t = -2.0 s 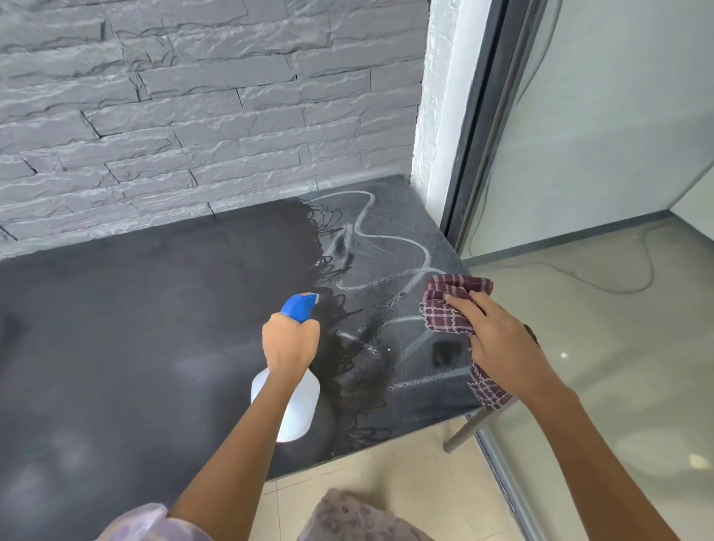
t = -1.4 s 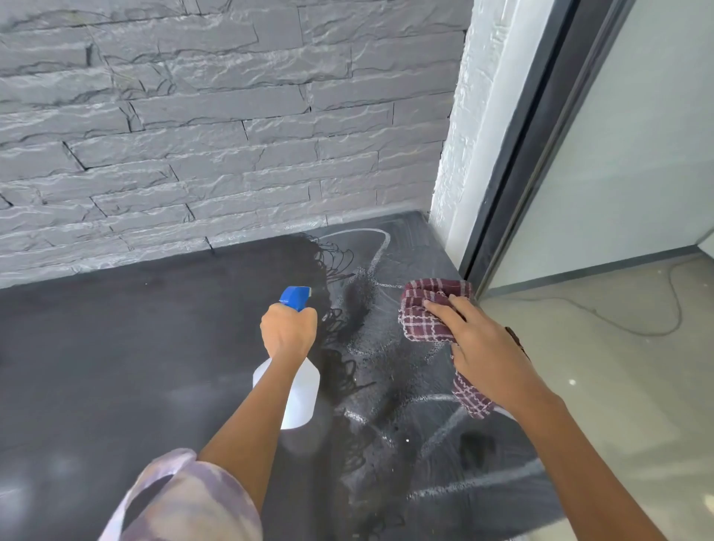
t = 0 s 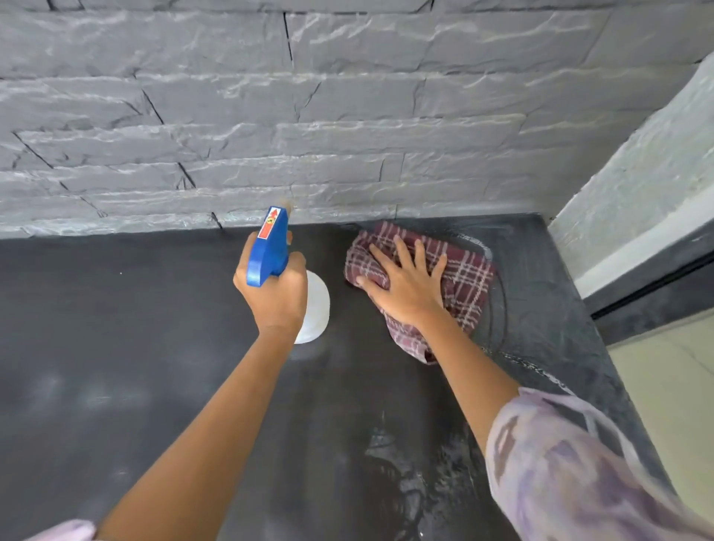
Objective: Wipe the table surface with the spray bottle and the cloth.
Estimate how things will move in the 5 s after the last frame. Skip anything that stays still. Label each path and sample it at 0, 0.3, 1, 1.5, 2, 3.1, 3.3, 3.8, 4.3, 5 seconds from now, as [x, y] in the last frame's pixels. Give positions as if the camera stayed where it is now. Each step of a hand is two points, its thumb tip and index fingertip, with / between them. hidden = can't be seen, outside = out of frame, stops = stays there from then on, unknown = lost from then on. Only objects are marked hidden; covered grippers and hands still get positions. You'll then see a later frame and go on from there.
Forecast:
white spray bottle with blue trigger head: [284, 279] [287, 274] [287, 275] [290, 274] [290, 273] outside outside outside outside outside
maroon plaid cloth: [422, 286] [360, 264] [439, 356] [405, 311] [450, 269] [544, 513] [465, 531] outside outside outside
left hand: [291, 258]/[291, 242] [291, 258]/[292, 249] [290, 247]/[289, 239] [289, 247]/[289, 242] [289, 246]/[289, 239] outside outside outside outside/[238, 539] outside
right hand: [355, 278]/[366, 246] [303, 259]/[307, 230] [388, 369]/[383, 324] [348, 320]/[347, 282] [386, 267]/[394, 238] [462, 488]/[462, 429] [383, 540]/[382, 472] outside/[454, 530] outside outside

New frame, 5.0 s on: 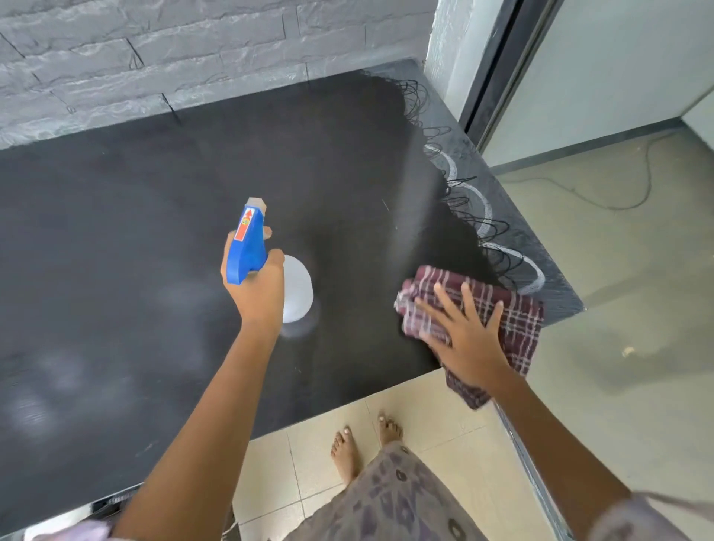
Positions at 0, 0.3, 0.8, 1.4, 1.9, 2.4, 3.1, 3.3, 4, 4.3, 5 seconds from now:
white spray bottle with blue trigger head: [267, 263] [274, 292] [280, 293] [405, 318] [444, 283] [429, 217] [384, 137] [366, 102] [338, 73] [337, 71] [337, 76]
maroon plaid cloth: [472, 329] [388, 350] [455, 340] [602, 342] [646, 237] [598, 166] [496, 136] [463, 150] [390, 92] [406, 90] [421, 103]
left hand: [272, 259]/[265, 235] [279, 285]/[275, 260] [291, 283]/[286, 257] [446, 300]/[452, 302] [471, 248]/[475, 244] [434, 180]/[440, 178] [386, 99]/[386, 94] [368, 80]/[368, 69] [340, 66]/[338, 56] [338, 65]/[338, 48] [341, 62]/[337, 56]
right hand: [415, 326]/[414, 292] [336, 379]/[329, 337] [407, 343]/[398, 306] [619, 345]/[610, 289] [645, 255]/[644, 196] [598, 168]/[592, 113] [493, 132]/[488, 89] [435, 140]/[433, 115] [348, 102]/[341, 85] [368, 77]/[371, 64] [388, 99]/[390, 89]

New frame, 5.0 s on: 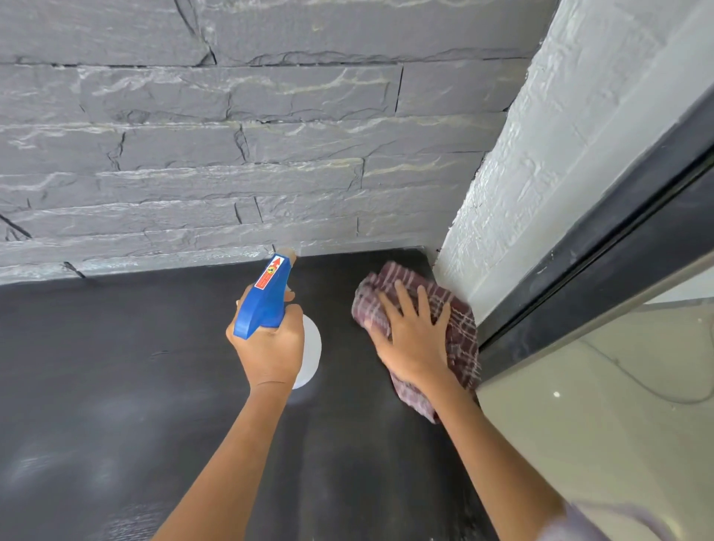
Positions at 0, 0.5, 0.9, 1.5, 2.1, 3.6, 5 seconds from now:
white spray bottle with blue trigger head: [279, 321] [279, 320] [279, 320] [279, 343] outside outside outside
maroon plaid cloth: [418, 335] [419, 294] [417, 323] [470, 473] outside outside outside
left hand: [289, 303]/[289, 287] [286, 303]/[284, 288] [288, 301]/[283, 286] [291, 332]/[288, 308] outside outside outside
right hand: [370, 326]/[380, 298] [389, 268]/[410, 247] [366, 322]/[369, 287] [414, 482]/[409, 427] outside outside outside

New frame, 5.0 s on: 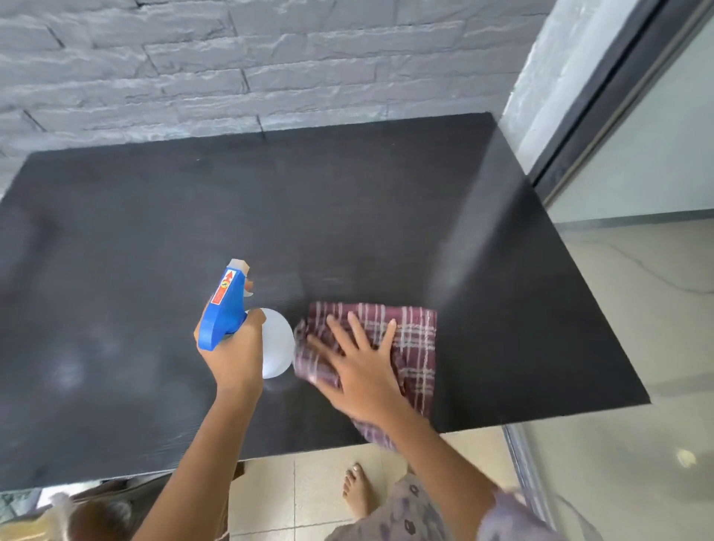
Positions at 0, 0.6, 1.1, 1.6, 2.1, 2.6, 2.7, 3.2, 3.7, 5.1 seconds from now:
white spray bottle with blue trigger head: [245, 321] [209, 254] [216, 184] [208, 169] [148, 225] [92, 305] [75, 329] [15, 408] outside outside
maroon plaid cloth: [371, 363] [341, 314] [340, 183] [362, 156] [327, 229] [254, 289] [282, 340] [254, 378] [211, 389] outside
left hand: [255, 313]/[248, 292] [217, 249]/[206, 225] [225, 182]/[215, 159] [219, 170]/[210, 146] [162, 220]/[145, 203] [106, 299]/[89, 285] [91, 322]/[79, 305] [32, 398]/[17, 376] outside outside
right hand: [321, 381]/[319, 341] [299, 329]/[296, 298] [296, 180]/[302, 165] [312, 152]/[323, 138] [289, 246]/[282, 225] [211, 322]/[204, 294] [238, 375]/[225, 343] [189, 404]/[199, 363] [135, 394]/[155, 352] outside

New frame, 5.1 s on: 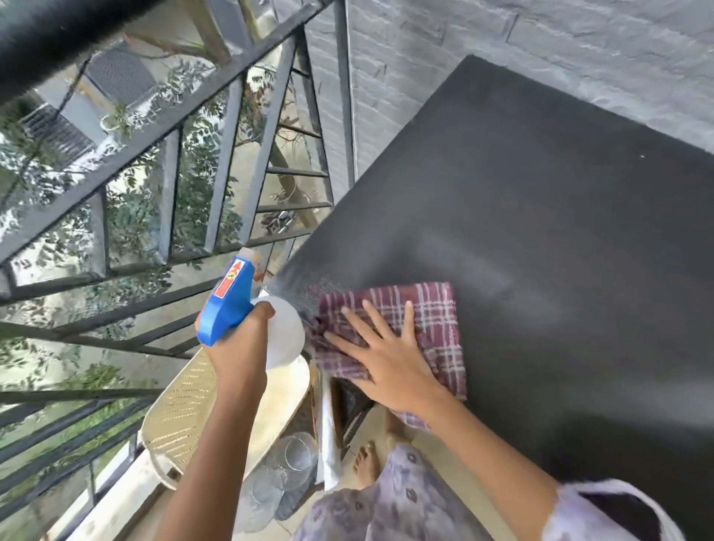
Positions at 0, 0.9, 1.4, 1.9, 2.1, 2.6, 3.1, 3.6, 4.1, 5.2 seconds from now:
white spray bottle with blue trigger head: [252, 311] [261, 303] [389, 188] [441, 138] [444, 132] [441, 131] [427, 146] [297, 248] [205, 419] [177, 417]
maroon plaid cloth: [393, 344] [484, 264] [552, 274] [548, 227] [609, 189] [510, 119] [450, 158] [399, 213] [344, 350] [267, 377]
left hand: [263, 304]/[241, 299] [276, 291]/[257, 289] [406, 182]/[391, 177] [458, 134]/[449, 123] [458, 132]/[456, 118] [455, 138]/[466, 111] [440, 148]/[429, 144] [308, 245]/[305, 241] [221, 413]/[207, 424] [174, 399]/[168, 404]
right hand: [340, 375]/[328, 334] [422, 246]/[428, 223] [502, 261]/[501, 234] [514, 212]/[512, 184] [563, 151]/[576, 138] [469, 111]/[468, 92] [416, 167]/[407, 149] [347, 215]/[347, 190] [294, 377]/[278, 339] [234, 361]/[255, 336]

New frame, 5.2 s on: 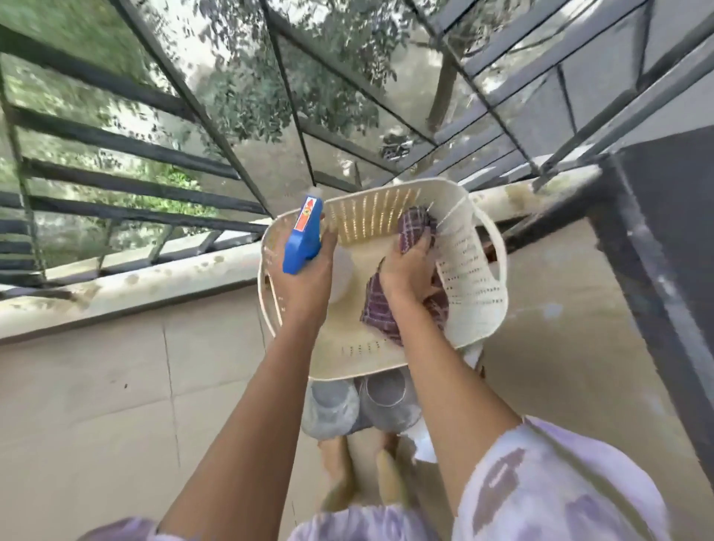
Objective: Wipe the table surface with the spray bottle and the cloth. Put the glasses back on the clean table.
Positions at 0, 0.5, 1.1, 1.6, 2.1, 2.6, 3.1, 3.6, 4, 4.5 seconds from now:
white spray bottle with blue trigger head: [318, 248] [320, 258] [317, 268] [317, 268] hidden hidden hidden hidden hidden hidden
clear drinking glass: [331, 405] [331, 405] [331, 405] [313, 411] [330, 331] hidden hidden hidden outside outside
clear drinking glass: [390, 399] [390, 399] [390, 399] [383, 413] hidden hidden hidden hidden hidden outside
left hand: [332, 224]/[320, 226] [346, 258]/[318, 242] [351, 446]/[294, 374] [353, 463]/[298, 396] outside/[230, 299] unknown
right hand: [394, 236]/[430, 226] [365, 250]/[402, 231] [362, 428]/[422, 371] [358, 448]/[412, 388] unknown

